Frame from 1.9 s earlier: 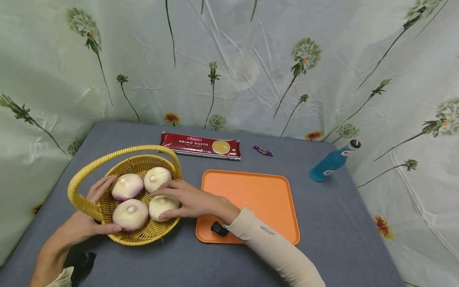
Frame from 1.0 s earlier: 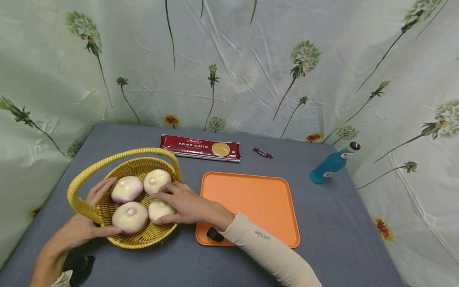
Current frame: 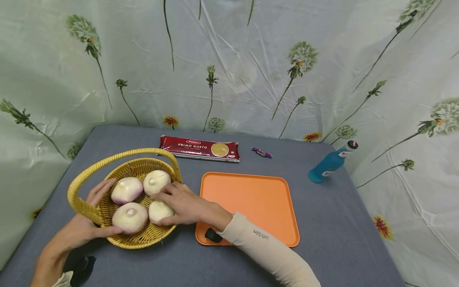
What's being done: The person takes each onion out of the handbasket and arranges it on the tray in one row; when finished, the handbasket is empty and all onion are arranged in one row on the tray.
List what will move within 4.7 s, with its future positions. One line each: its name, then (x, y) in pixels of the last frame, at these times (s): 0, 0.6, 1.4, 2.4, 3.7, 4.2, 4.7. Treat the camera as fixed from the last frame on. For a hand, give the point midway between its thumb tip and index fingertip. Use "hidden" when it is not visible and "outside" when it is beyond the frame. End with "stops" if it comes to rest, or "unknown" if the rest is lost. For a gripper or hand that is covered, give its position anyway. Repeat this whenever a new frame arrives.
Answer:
white peeled onion: (163, 210) (162, 212) (165, 209) (189, 204) (242, 200) (257, 200) (267, 202)
right hand: (150, 212) (151, 212) (155, 212) (179, 207) (233, 203) (248, 202) (258, 204)

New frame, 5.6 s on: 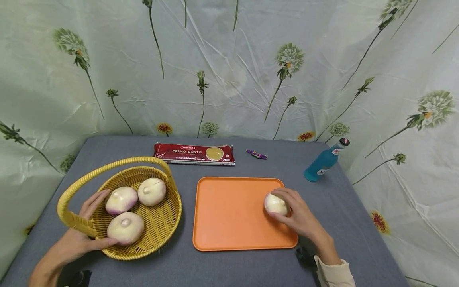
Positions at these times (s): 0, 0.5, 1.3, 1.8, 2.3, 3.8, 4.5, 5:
right hand: (269, 206) (272, 207) (274, 208) (273, 208) (272, 207) (255, 205) (234, 211) (207, 217)

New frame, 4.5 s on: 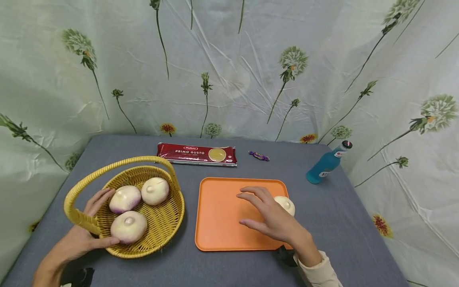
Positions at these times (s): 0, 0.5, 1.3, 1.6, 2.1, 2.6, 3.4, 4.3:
right hand: (236, 211) (210, 217) (157, 231) (143, 227) (123, 227) (122, 228) stops

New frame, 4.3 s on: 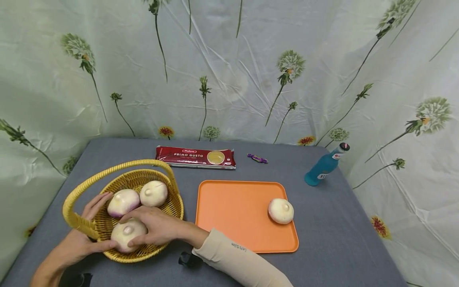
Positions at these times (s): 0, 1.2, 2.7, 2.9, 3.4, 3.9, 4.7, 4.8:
white and purple peeled onion: (130, 236) (131, 221) (154, 218) (160, 215) (183, 205) (200, 199) (214, 195) (214, 194)
right hand: (120, 235) (120, 221) (145, 220) (152, 218) (175, 208) (195, 201) (208, 197) (210, 196)

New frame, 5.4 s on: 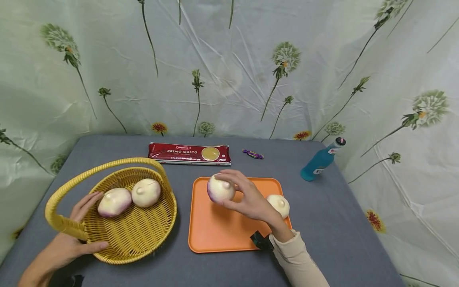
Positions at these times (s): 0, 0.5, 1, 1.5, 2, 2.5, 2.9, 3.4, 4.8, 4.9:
white and purple peeled onion: (221, 188) (236, 192) (246, 193) (252, 195) (254, 197) (255, 199) (255, 200) (255, 201) (252, 204) (252, 204)
right hand: (215, 192) (230, 196) (240, 196) (245, 198) (248, 199) (248, 203) (249, 203) (248, 204) stops

